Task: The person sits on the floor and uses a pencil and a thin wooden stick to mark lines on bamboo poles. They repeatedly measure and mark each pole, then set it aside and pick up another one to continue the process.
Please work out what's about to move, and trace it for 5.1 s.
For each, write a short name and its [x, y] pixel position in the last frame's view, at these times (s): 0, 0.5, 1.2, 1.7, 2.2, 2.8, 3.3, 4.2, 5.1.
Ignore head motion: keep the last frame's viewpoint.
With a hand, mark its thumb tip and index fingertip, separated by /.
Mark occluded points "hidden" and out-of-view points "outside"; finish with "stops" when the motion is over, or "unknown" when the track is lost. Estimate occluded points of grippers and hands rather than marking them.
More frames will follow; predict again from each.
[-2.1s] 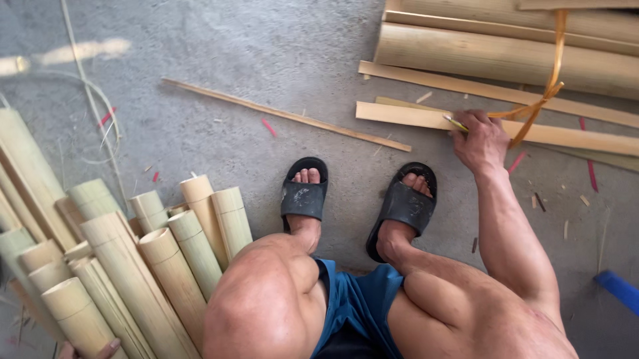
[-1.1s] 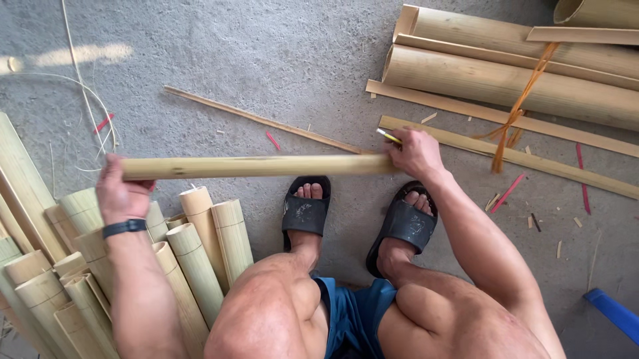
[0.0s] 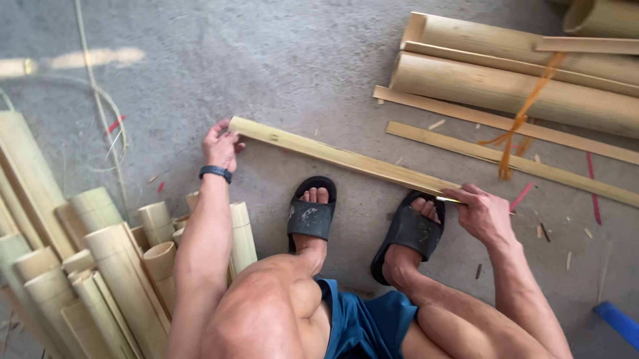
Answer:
yellow and black pencil: [446, 199] [430, 199] [446, 193] [517, 211] [505, 200] [465, 207] [445, 194] stops
thin wooden measuring stick: [341, 153] [341, 155] [343, 158] [355, 164] [352, 165] [303, 169] [299, 165] [297, 167] [300, 155]
wide bamboo slat: [349, 162] [347, 164] [347, 168] [358, 175] [351, 174] [311, 177] [306, 175] [306, 176] [306, 170]
left hand: [236, 132]/[228, 121] [239, 126]/[234, 124] [235, 128]/[228, 125] [231, 131]/[222, 128] [244, 134]/[221, 119] [368, 185]/[358, 179] [368, 184]/[358, 179] [363, 182]/[359, 174] [362, 191]/[370, 179]
right hand: [460, 203]/[441, 189] [436, 203]/[422, 182] [452, 198]/[447, 182] [481, 204]/[488, 198] [467, 197]/[475, 194] [470, 192]/[440, 203] [417, 187]/[422, 191] [420, 189]/[425, 193] [415, 195]/[421, 198]

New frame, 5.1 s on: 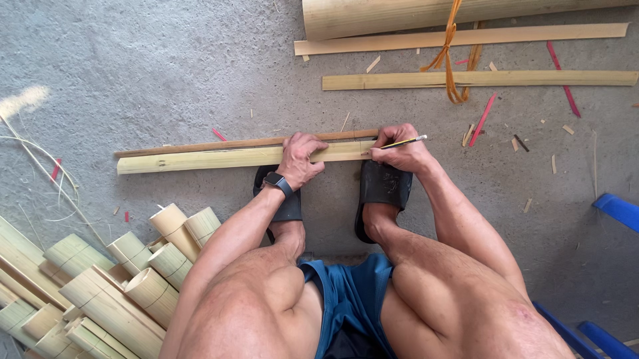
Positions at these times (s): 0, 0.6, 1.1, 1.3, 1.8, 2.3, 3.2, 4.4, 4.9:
yellow and black pencil: [401, 143] [433, 112] [412, 95] [348, 120] [342, 106] [364, 108] [408, 151] [413, 151] [393, 160]
thin wooden measuring stick: [248, 143] [249, 142] [249, 142] [249, 142] [241, 142] [280, 126] [283, 136] [245, 154] [245, 154]
wide bamboo slat: [255, 158] [199, 179] [64, 346] hidden hidden hidden hidden hidden hidden
greenish bamboo slat: [481, 79] [481, 79] [473, 89] [406, 109] [252, 178] [286, 147] [281, 145] [252, 159] [252, 158]
left hand: [320, 162]/[325, 147] [269, 173]/[278, 147] [93, 334]/[27, 339] [150, 249]/[98, 244] [75, 213]/[91, 212] [151, 137]/[145, 137] [169, 129]/[155, 125] [319, 153]/[316, 152] [320, 151]/[315, 151]
right hand: [373, 152]/[379, 153] [422, 101]/[416, 101] [415, 97]/[417, 85] [359, 119]/[356, 109] [337, 124]/[342, 116] [374, 112]/[371, 108] [400, 154]/[399, 141] [384, 149]/[381, 156] [365, 157]/[374, 157]

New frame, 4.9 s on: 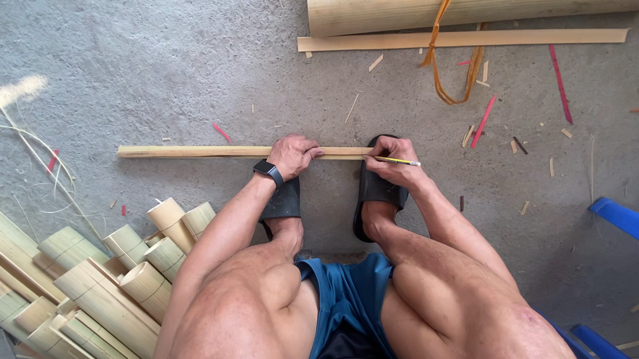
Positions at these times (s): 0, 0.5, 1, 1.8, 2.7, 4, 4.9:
yellow and black pencil: [394, 161] [399, 159] [401, 155] [396, 147] [396, 151] [278, 160] [413, 132]
thin wooden measuring stick: [246, 151] [244, 146] [244, 144] [241, 129] [241, 129] [241, 129] [284, 105]
narrow tan bamboo slat: [462, 39] [462, 39] [462, 39] [462, 39] [462, 39] [311, 144] [289, 144]
left hand: [322, 149]/[317, 150] [312, 142]/[315, 132] [327, 150]/[318, 132] [330, 163]/[332, 146] [331, 163]/[335, 146] [253, 184]/[237, 156] [224, 127]/[209, 118]
right hand: [367, 157]/[375, 157] [371, 155]/[376, 155] [370, 154]/[377, 156] [369, 146]/[374, 149] [371, 158]/[376, 158] [295, 149]/[286, 149] [409, 138]/[405, 125]

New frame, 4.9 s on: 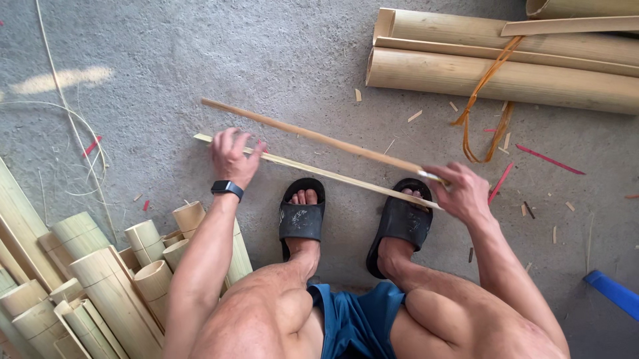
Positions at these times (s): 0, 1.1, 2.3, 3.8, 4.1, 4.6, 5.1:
yellow and black pencil: [433, 177] [410, 196] [414, 185] [409, 196] [417, 196] [413, 187] [413, 188]
thin wooden measuring stick: [315, 137] [304, 164] [306, 165] [280, 165] [281, 158] [288, 156] [288, 156]
narrow tan bamboo slat: [318, 172] [310, 168] [317, 173] [288, 171] stops
left hand: [263, 147]/[250, 137] [207, 135]/[193, 131] [195, 132]/[189, 135] [341, 175]/[335, 176] [339, 169]/[330, 160] [349, 191]/[352, 177] [348, 190]/[351, 177]
right hand: [429, 182]/[427, 170] [419, 200]/[409, 184] [416, 193]/[420, 190] [387, 189]/[394, 191] [390, 189]/[396, 192] [388, 183]/[393, 186] [388, 189]/[395, 192]

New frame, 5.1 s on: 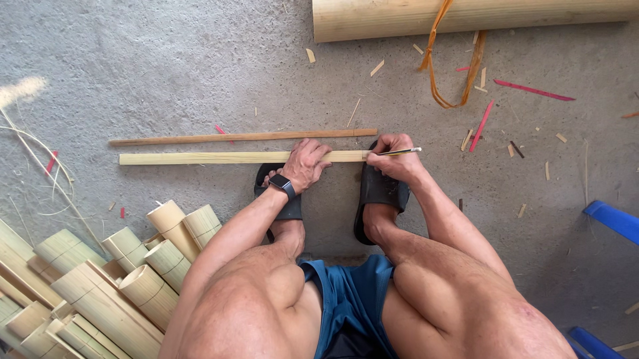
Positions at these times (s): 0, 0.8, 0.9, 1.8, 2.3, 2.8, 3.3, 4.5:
yellow and black pencil: [395, 152] [425, 129] [423, 125] [581, 69] [594, 85] [338, 120] [469, 45] [497, 108]
thin wooden measuring stick: [245, 137] [245, 137] [245, 137] [245, 137] [245, 137] [254, 135] [332, 25] outside
narrow tan bamboo slat: [255, 158] [78, 259] [43, 304] hidden hidden hidden hidden hidden
thick round bamboo pole: [474, 14] hidden hidden [514, 8] [330, 111] [308, 164] [298, 142] [103, 68]
orange tying strap: [431, 40] hidden hidden [536, 26] [614, 12] [636, 3] stops
left hand: [328, 165]/[329, 150] [98, 259]/[76, 249] [75, 312]/[46, 312] [375, 31]/outside [223, 144]/[225, 103] [204, 188]/[205, 153] [303, 161]/[312, 125] outside/[36, 30]
right hand: [369, 157]/[377, 159] [411, 111]/[392, 127] [404, 113]/[389, 130] [574, 50]/[564, 39] [573, 72]/[542, 74] [350, 133]/[349, 114] [469, 58]/[472, 57] [470, 109]/[483, 86]

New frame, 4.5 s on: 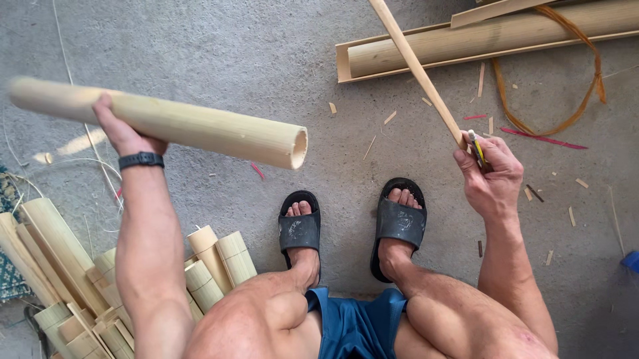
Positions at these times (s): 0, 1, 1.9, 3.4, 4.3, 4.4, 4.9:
yellow and black pencil: [478, 151] [391, 163] [372, 161] [423, 175] stops
thin wooden measuring stick: [411, 62] [284, 155] [279, 159] [269, 183] [262, 122] stops
thick round bamboo pole: [165, 120] [299, 163] [306, 163] [283, 184] [282, 181] stops
left hand: [98, 98]/[125, 94] [188, 154]/[159, 157] [188, 157]/[177, 160] [302, 202]/[310, 165] [340, 203]/[339, 168] [335, 200]/[340, 166] [331, 198]/[338, 165]
right hand: [455, 151]/[464, 133] [392, 168]/[382, 158] [378, 165]/[366, 157] [393, 178]/[400, 180] stops

